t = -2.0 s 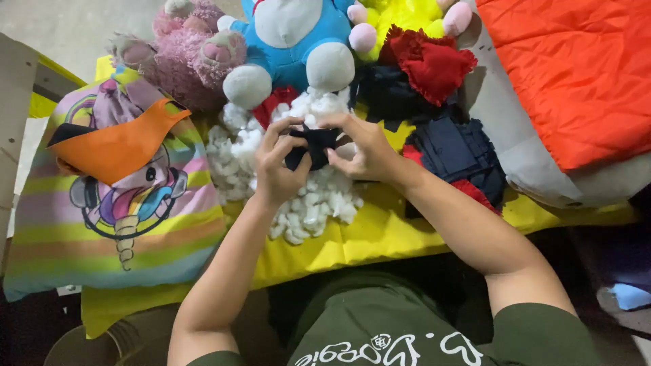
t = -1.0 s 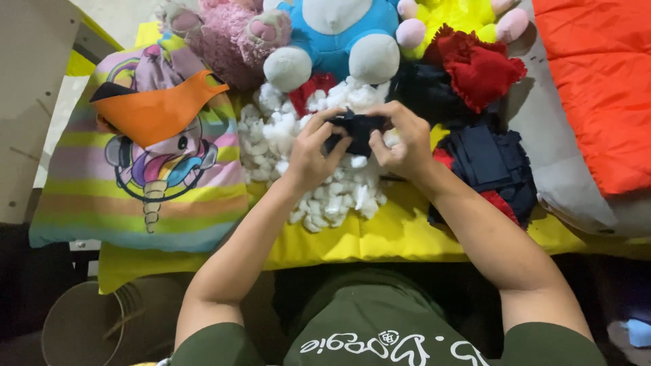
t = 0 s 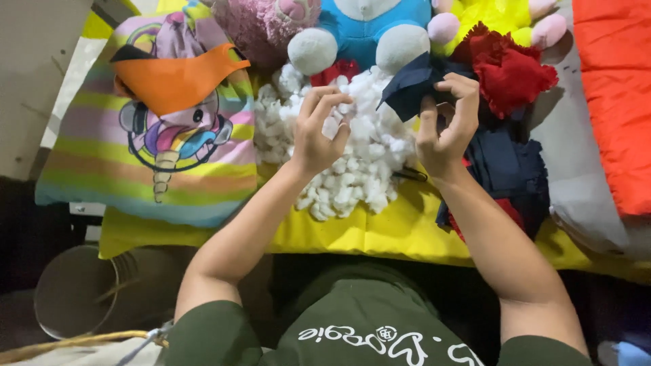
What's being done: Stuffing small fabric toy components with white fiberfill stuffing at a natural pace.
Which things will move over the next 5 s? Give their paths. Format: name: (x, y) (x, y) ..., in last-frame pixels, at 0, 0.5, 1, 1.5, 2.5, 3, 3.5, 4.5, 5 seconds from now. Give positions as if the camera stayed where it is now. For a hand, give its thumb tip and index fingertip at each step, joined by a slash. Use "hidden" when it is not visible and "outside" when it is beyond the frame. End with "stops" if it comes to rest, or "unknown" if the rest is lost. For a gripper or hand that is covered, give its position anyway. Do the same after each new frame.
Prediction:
small navy fabric pouch: (410, 87) (401, 97) (397, 100) (381, 117) (383, 113) (377, 117) (453, 133) (496, 75) (460, 93)
left hand: (342, 115)/(350, 102) (370, 363)/(437, 365) (362, 360)/outside (361, 106)/(377, 109) (387, 91)/(384, 75) unknown
right hand: (432, 97)/(437, 88) (422, 105)/(423, 97) (415, 112)/(419, 99) (404, 113)/(402, 105) (400, 114)/(404, 100) (399, 120)/(400, 106) (486, 125)/(471, 104) (534, 71)/(527, 73) (531, 16)/(528, 11)

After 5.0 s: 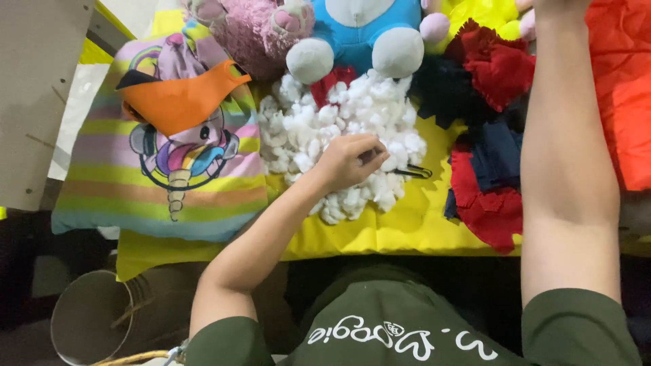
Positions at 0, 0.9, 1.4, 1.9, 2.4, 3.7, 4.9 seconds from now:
small navy fabric pouch: (456, 92) (390, 133) (389, 140) (392, 139) (386, 136) (394, 142) (396, 146)
left hand: (387, 155)/(385, 155) (388, 146)/(386, 115) (386, 154)/(386, 124) (388, 151)/(387, 126) (385, 151)/(384, 119) (389, 153)/(391, 122) (385, 151)/(390, 118)

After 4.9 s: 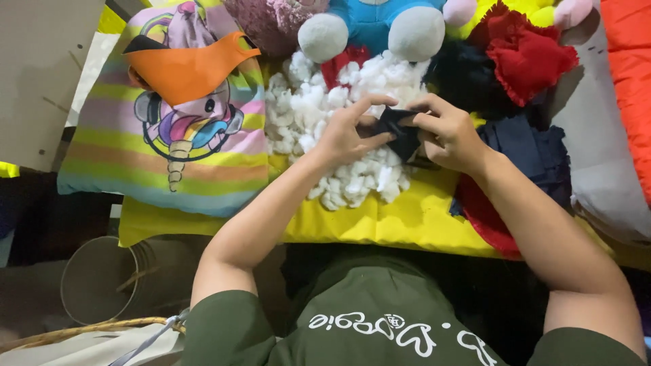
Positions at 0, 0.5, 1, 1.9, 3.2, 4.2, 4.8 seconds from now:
small navy fabric pouch: (400, 131) (399, 127) (401, 127) (410, 121) (398, 111) (406, 120) (408, 105)
left hand: (388, 135)/(395, 100) (386, 127)/(395, 90) (400, 132)/(396, 95) (400, 78)/(399, 44) (381, 101)/(389, 84) (389, 97)/(396, 69) (382, 114)/(391, 105)
right hand: (419, 117)/(406, 127) (405, 133)/(402, 128) (425, 111)/(428, 108) (420, 110)/(421, 103) (419, 106)/(406, 106) (410, 129)/(405, 136) (417, 103)/(421, 95)

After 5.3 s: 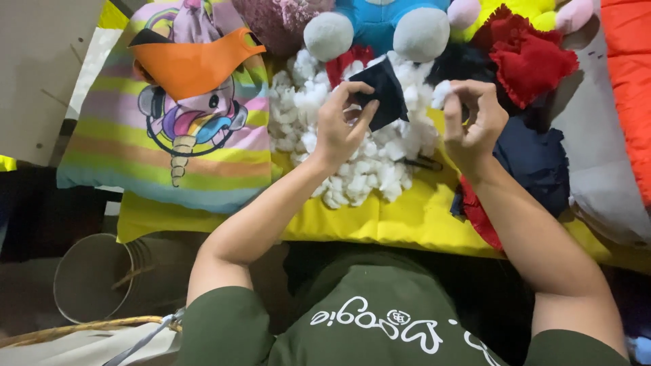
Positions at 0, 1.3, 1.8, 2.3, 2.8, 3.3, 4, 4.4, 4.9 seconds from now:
small navy fabric pouch: (380, 94) (403, 109) (394, 110) (393, 104) (397, 110) (406, 126) (516, 151) (517, 162) (517, 162)
left hand: (372, 101)/(371, 88) (389, 123)/(390, 114) (380, 114)/(382, 109) (386, 124)/(389, 108) (377, 113)/(376, 115) (393, 132)/(395, 115) (401, 131)/(401, 125) stops
right hand: (451, 94)/(451, 92) (430, 103)/(430, 95) (408, 107)/(411, 90) (407, 106)/(415, 84) (423, 118)/(418, 106) (411, 126)/(416, 105) (494, 190)/(502, 155) (494, 166)/(505, 141) (487, 190)/(514, 158)

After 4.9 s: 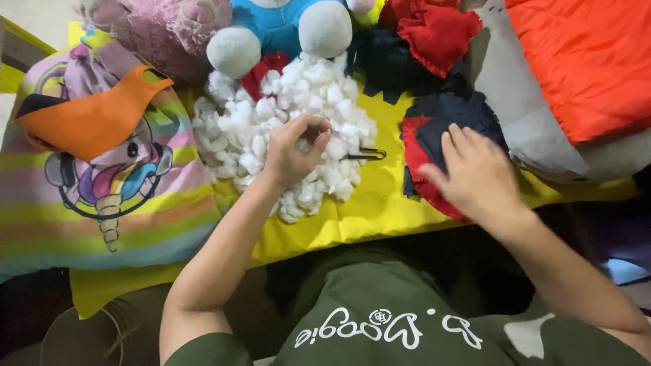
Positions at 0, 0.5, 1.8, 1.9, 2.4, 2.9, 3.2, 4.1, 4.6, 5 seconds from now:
red stuffed fabric pouch with frayed edges: (439, 36) (439, 36) (438, 41) (437, 33) (323, 125) (316, 122) (311, 122) (297, 118) (286, 113) (318, 121)
left hand: (329, 131)/(330, 127) (329, 130)/(330, 127) (327, 137)/(325, 134) (326, 135)/(325, 132) (337, 137)/(315, 101) (333, 137)/(314, 102) (328, 135)/(312, 102) (319, 123)/(295, 97) (289, 125)/(278, 110) (294, 123)/(301, 129)
right hand: (431, 166)/(447, 129) (424, 173)/(442, 130) (437, 57)/(461, 21) (432, 51)/(454, 19) (327, 138)/(343, 99) (336, 119)/(333, 118) (332, 118)/(332, 120) (358, 87)/(357, 88) (315, 149)/(316, 93) (325, 117)/(318, 93)

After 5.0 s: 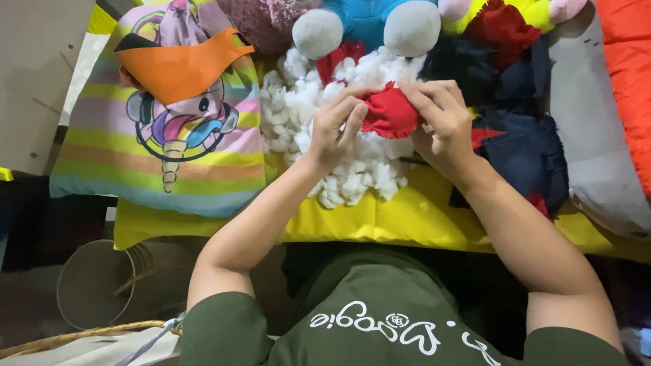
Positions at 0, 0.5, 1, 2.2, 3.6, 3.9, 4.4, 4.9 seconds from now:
red stuffed fabric pouch with frayed edges: (390, 112) (387, 112) (389, 122) (396, 104) (408, 91) (437, 69) (393, 110) (393, 101)
left hand: (366, 109)/(369, 117) (373, 113)/(378, 106) (379, 122)/(379, 121) (367, 110)/(372, 109) (364, 101)/(364, 103) (356, 108)/(351, 101) (368, 108)/(369, 110) (364, 101)/(363, 104)
right hand: (394, 110)/(397, 85) (396, 112)/(395, 92) (399, 120)/(393, 106) (399, 106)/(402, 89) (424, 91)/(424, 74) (442, 78)/(451, 65) (400, 109)/(402, 96) (402, 104)/(405, 91)

